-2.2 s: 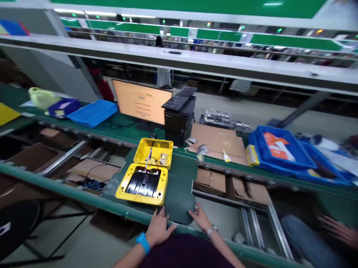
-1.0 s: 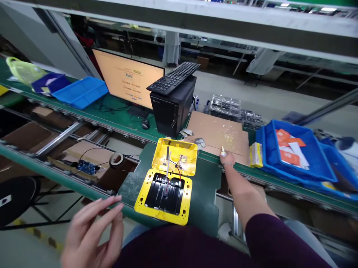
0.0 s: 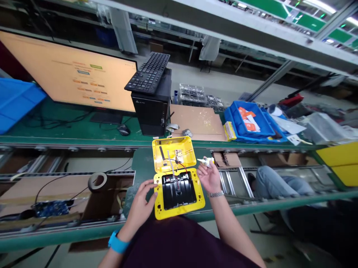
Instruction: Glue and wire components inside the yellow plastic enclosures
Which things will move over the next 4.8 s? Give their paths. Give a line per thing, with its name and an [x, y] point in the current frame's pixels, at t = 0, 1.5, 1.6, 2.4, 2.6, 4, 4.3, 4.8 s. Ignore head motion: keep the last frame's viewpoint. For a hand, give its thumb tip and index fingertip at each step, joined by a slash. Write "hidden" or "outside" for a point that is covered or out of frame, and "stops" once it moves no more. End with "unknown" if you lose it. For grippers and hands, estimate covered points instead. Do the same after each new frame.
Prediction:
yellow glue bottle with white nozzle: [208, 162] hidden [165, 145] [159, 144] hidden [199, 178] [200, 182] [201, 185]
left hand: [155, 191]/[158, 186] [157, 176]/[158, 165] [157, 177]/[158, 165] [158, 178]/[158, 165] [157, 179]/[155, 165] [160, 194]/[150, 179] [160, 199]/[151, 182] [160, 201]/[151, 184]

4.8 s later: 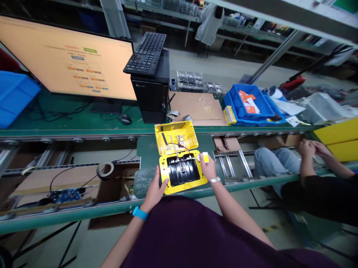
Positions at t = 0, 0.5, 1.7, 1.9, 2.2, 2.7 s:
yellow glue bottle with white nozzle: [205, 157] [204, 157] [190, 159] stops
right hand: [200, 155]/[201, 160] [200, 155]/[200, 159] [187, 157]/[187, 159] stops

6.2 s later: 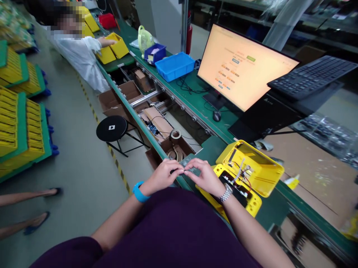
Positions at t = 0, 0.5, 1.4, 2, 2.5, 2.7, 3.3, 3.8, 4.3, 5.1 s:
open yellow plastic enclosure: [241, 182] [241, 182] [241, 182] [241, 182] [241, 182] [241, 182] [241, 182] [241, 182] [233, 182] [240, 182]
left hand: [184, 170]/[185, 174] [183, 168]/[183, 172] [183, 167]/[184, 171] [171, 159]/[172, 161] [164, 160]/[159, 159] [164, 161]/[159, 160] [165, 160]/[160, 160] [186, 160]/[183, 155] unknown
right hand: [185, 172]/[186, 172] [190, 171]/[183, 168] [188, 168]/[196, 152] [189, 176]/[190, 170] [218, 178]/[228, 168] [222, 179]/[232, 170] [263, 195]/[279, 193] [273, 202]/[285, 203] [264, 190]/[291, 206] [272, 189]/[286, 197]

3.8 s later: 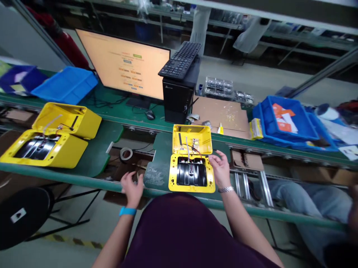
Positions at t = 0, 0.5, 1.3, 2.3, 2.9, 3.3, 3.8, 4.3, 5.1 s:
right hand: [210, 158]/[217, 152] [208, 150]/[225, 148] [207, 148]/[217, 146] [209, 152]/[219, 144] [218, 159]/[229, 157] [223, 162]/[234, 161] [209, 154]/[211, 154] [195, 146]/[196, 147] [181, 145]/[182, 146]

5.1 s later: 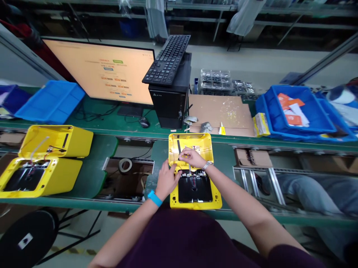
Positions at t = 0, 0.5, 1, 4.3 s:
open yellow plastic enclosure: [194, 170] [192, 171] [192, 171] outside
open yellow plastic enclosure: [48, 160] [48, 160] [48, 160] [135, 169]
green conveyor pallet: [95, 165] [95, 165] [95, 165] [172, 172]
left hand: [180, 171]/[177, 165] [179, 171]/[178, 165] [181, 173]/[178, 165] [192, 196]/[192, 187]
right hand: [179, 159]/[180, 159] [175, 162]/[174, 164] [173, 163]/[175, 161] unknown

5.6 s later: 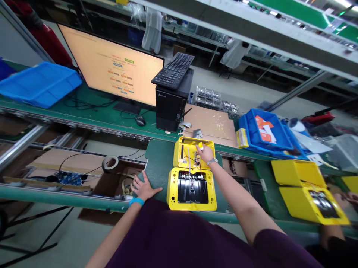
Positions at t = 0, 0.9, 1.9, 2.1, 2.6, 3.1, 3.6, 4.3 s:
yellow glue bottle with white nozzle: [200, 146] [195, 145] [187, 144] [195, 151] [221, 177] stops
right hand: [196, 145]/[200, 147] [191, 146]/[196, 144] [186, 148]/[190, 148] [191, 146]/[194, 145] [216, 173]/[213, 176] [214, 175]/[212, 180] stops

